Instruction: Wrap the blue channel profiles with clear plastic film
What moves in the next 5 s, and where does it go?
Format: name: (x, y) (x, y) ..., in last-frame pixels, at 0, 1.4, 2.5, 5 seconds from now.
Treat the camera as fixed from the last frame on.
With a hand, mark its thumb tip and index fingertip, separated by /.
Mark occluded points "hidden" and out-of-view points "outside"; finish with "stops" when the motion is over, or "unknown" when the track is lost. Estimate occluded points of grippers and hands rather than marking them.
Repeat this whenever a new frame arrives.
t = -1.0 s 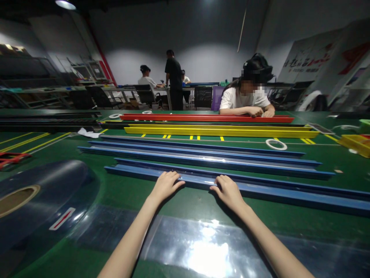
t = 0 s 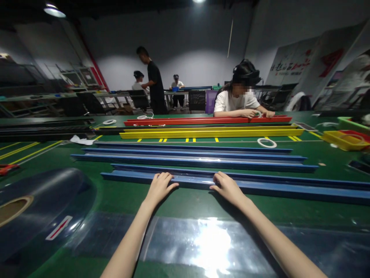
left hand: (178, 184)/(175, 179) (185, 191)/(182, 185) (176, 187)/(176, 179) (170, 176)/(169, 179)
right hand: (212, 186)/(214, 184) (240, 192)/(246, 194) unknown

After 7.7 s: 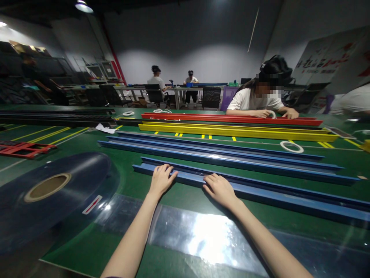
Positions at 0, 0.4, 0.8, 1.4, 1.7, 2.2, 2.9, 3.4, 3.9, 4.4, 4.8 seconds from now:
blue channel profile: (230, 185) (232, 185) (237, 187) (259, 189) (246, 184) (223, 176) (215, 168) (215, 167) (213, 163) (221, 162) (221, 162)
left hand: (177, 172)/(175, 169) (176, 172)/(174, 168) (204, 175)/(201, 171) (250, 195)/(243, 174) (228, 187)/(224, 170) (192, 174)/(192, 161) (177, 164)/(178, 154) (177, 162)/(178, 152) (179, 160)/(179, 151) (213, 146)/(214, 141) (221, 146)/(217, 140)
right hand: (204, 185)/(204, 182) (219, 185)/(215, 179) (272, 198)/(269, 181) (284, 200)/(282, 183) (260, 194)/(260, 177) (251, 187)/(250, 170) (251, 177)/(252, 163) (251, 174)/(251, 161) (250, 169)/(250, 157) (252, 153)/(251, 151) (244, 148)/(245, 142)

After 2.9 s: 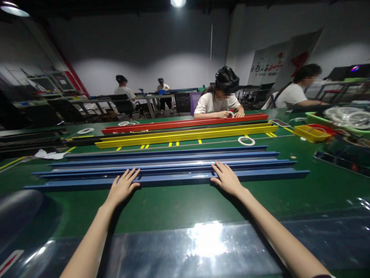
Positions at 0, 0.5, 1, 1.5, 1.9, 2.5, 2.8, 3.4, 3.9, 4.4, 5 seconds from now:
blue channel profile: (178, 178) (178, 176) (176, 173) (184, 170) stops
blue channel profile: (172, 154) (172, 154) (172, 154) (172, 154) (180, 152) (183, 152) (184, 152) (194, 146) (198, 165) (204, 175) (225, 184)
left hand: (138, 182)/(140, 170) (139, 180)/(139, 169) (141, 177)/(141, 166) (175, 155)/(177, 149) (185, 153)/(182, 147) (186, 148)/(182, 146) (185, 150)/(182, 146) (189, 149)/(185, 138) (199, 172)/(192, 156) (213, 183)/(203, 165) (251, 194)/(232, 170)
right hand: (211, 179)/(212, 165) (211, 176)/(211, 163) (210, 171)/(210, 159) (210, 155)/(211, 153) (206, 151)/(207, 145) (202, 147)/(208, 145) (202, 149)/(209, 145) (212, 146)/(218, 134) (227, 169)/(232, 152) (241, 179)/(245, 162) (280, 186)/(281, 170)

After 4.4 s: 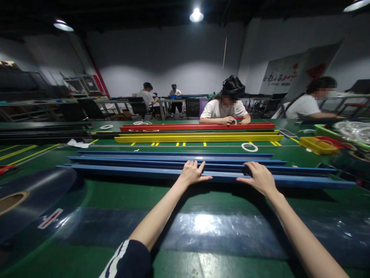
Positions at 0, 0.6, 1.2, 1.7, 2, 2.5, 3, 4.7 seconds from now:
blue channel profile: (205, 172) (223, 182) (230, 183) (227, 181) (215, 181) (186, 178) (177, 174) (175, 174)
clear plastic film strip: (205, 230) (205, 230) (205, 230) (205, 230) (205, 230) (205, 230) (205, 230) (208, 207)
left hand: (212, 178)/(205, 162) (244, 190)/(230, 169) (248, 191)/(233, 172) (236, 186)/(225, 168) (227, 187)/(219, 170) (195, 181)/(191, 168) (181, 177)/(179, 166) unknown
right hand: (238, 178)/(243, 164) (273, 188)/(277, 174) (279, 190)/(282, 174) (265, 185)/(270, 171) (256, 189)/(261, 177) (219, 184)/(226, 173) (203, 180)/(212, 170) (232, 204)/(225, 202)

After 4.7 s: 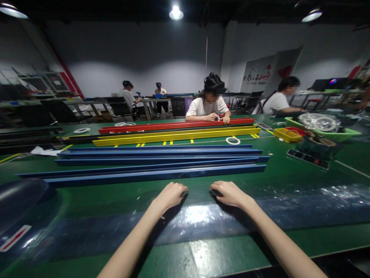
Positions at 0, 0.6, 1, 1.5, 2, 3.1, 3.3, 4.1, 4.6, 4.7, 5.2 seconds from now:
blue channel profile: (162, 172) (162, 172) (162, 172) (162, 172) (162, 172) (158, 174) (153, 175) (152, 176) (149, 176) (147, 175) (145, 174)
clear plastic film strip: (197, 199) (188, 171) (177, 156) (169, 163) (169, 165) (164, 166) (162, 167) (161, 169) (159, 168) (157, 168) (155, 167)
right hand: (218, 193)/(212, 193) (246, 170)/(237, 164) (239, 160)/(233, 153) (214, 170)/(208, 164) (197, 178)/(192, 169) (217, 178)/(205, 168) (203, 178)/(195, 172) (232, 177)/(228, 169) (233, 179)/(220, 172) (227, 179)/(217, 173) (217, 180)/(209, 169)

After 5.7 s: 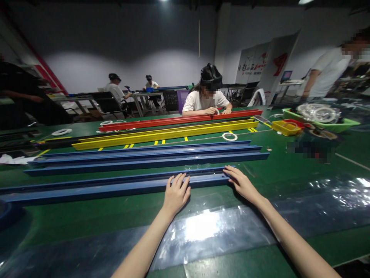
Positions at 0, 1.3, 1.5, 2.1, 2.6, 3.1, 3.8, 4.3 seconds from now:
left hand: (189, 186)/(190, 178) (188, 186)/(190, 177) (191, 190)/(195, 179) (190, 188)/(192, 179) (190, 187)/(191, 180) (197, 184)/(198, 178) stops
right hand: (231, 179)/(223, 171) (239, 176)/(231, 170) (229, 183)/(222, 174) (232, 181)/(227, 173) (229, 184)/(222, 176) (232, 180)/(225, 176) stops

